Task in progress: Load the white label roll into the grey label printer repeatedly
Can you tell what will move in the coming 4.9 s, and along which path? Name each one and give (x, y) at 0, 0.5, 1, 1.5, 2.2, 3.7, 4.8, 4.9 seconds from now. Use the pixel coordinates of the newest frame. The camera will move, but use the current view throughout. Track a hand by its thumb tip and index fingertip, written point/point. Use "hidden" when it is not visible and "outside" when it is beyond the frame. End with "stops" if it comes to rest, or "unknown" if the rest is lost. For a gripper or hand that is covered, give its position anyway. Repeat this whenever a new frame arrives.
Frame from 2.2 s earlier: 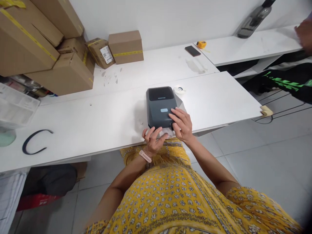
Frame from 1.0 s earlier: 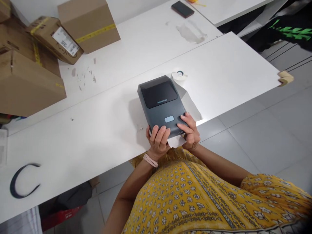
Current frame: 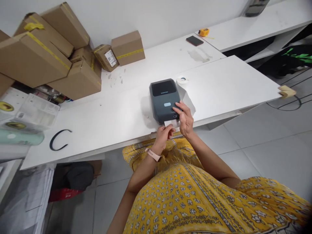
grey label printer: (165, 101) (164, 102) (161, 102) (163, 100) (165, 100) (161, 83) (162, 87) (163, 88)
left hand: (173, 122)/(174, 132) (173, 124)/(174, 133) (171, 123)/(174, 131) (171, 124)/(174, 130) (172, 123)/(173, 132) (147, 117)/(153, 123) (158, 102)/(151, 98) (157, 102)/(151, 98)
right hand: (182, 115)/(173, 108) (177, 109)/(168, 106) (174, 109)/(166, 105) (174, 108)/(166, 105) (173, 110)/(167, 104) (178, 35)/(173, 31) (174, 98)/(169, 95) (171, 96)/(165, 95)

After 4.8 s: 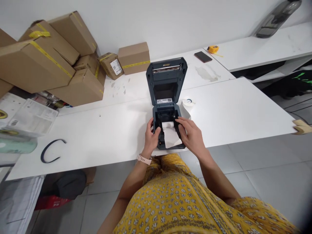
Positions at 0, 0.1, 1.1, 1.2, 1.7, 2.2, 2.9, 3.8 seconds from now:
small white label roll: (168, 125) (168, 125) (228, 124) (224, 124) (203, 118) stops
large white label roll: (188, 105) (188, 105) (188, 105) (188, 105) (188, 105) (188, 105) (191, 104) (165, 121)
left hand: (160, 126)/(154, 118) (159, 126)/(154, 118) (157, 126)/(154, 113) stops
right hand: (179, 126)/(174, 121) (176, 123)/(169, 119) (228, 127)/(224, 117) (226, 128)/(223, 118) (202, 120)/(202, 114) (203, 109)/(203, 99) (188, 109)/(182, 95) (163, 126)/(157, 115)

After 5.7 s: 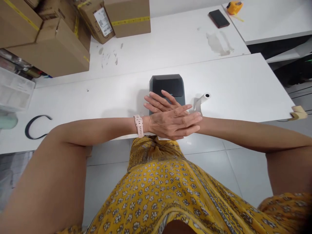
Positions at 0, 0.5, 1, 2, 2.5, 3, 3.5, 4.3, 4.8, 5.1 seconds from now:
grey label printer: (167, 98) (167, 92) (166, 104) (166, 103) (166, 103) (167, 104) (169, 99) (168, 85) (168, 83) (168, 80)
left hand: (187, 120)/(185, 114) (186, 133)/(197, 129) unknown
right hand: (155, 100)/(158, 85) (173, 111)/(187, 102) (188, 113)/(189, 98) (177, 121)/(166, 114) (179, 120)/(172, 110) (187, 122)/(188, 107) (192, 114)/(197, 84) (183, 50)/(192, 19) (161, 105)/(158, 90) (167, 108)/(156, 85)

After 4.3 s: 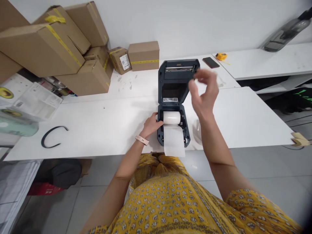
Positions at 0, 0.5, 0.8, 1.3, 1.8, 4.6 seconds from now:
small white label roll: (207, 120) (207, 120) (207, 120) (207, 120) (207, 120) (173, 118)
large white label roll: (172, 118) (171, 117) (172, 118) (218, 96) (196, 100) (194, 102)
left hand: (161, 122)/(159, 114) (160, 122)/(160, 116) (160, 122)/(160, 115) (159, 122)/(160, 115) (159, 122)/(161, 115) (171, 126)/(168, 125)
right hand: (187, 86)/(192, 70) (168, 123)/(165, 111) (173, 127)/(165, 107) (215, 105)/(217, 86) (195, 105)/(195, 94) (172, 124)/(168, 119)

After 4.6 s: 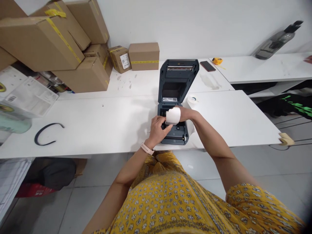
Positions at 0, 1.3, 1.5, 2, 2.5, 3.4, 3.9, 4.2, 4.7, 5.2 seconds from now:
grey label printer: (174, 104) (176, 112) (175, 119) (173, 120) (174, 119) (175, 119) (174, 118) (177, 118) (176, 106) (174, 104)
left hand: (171, 124)/(168, 123) (173, 148)/(176, 149) (172, 152)/(175, 151) (164, 130)/(158, 120) (167, 131)/(162, 121) (178, 145)/(174, 156) (164, 141)/(168, 154) (152, 139)/(156, 134) (161, 118)/(158, 112) (164, 119)/(159, 114)
right hand: (171, 122)/(167, 117) (203, 99)/(183, 96) (192, 130)/(179, 123) (184, 133)/(189, 121) (184, 133)/(186, 122) (191, 139)/(182, 124) (182, 132)/(173, 129) (197, 137)/(197, 122) (194, 99)/(208, 77) (172, 119)/(168, 120)

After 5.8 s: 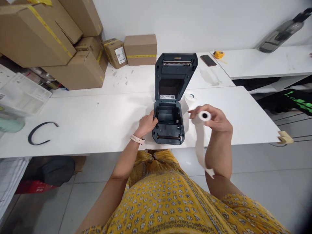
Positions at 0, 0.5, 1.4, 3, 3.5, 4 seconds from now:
grey label printer: (170, 104) (169, 103) (169, 104) (168, 119) stops
small white label roll: (202, 117) (198, 117) hidden (195, 117) stops
left hand: (155, 118)/(156, 113) (154, 118)/(156, 112) (155, 119)/(155, 112) (141, 118)/(140, 107) (185, 126)/(178, 105) (186, 127)/(182, 108)
right hand: (203, 124)/(194, 115) (196, 120)/(195, 111) unknown

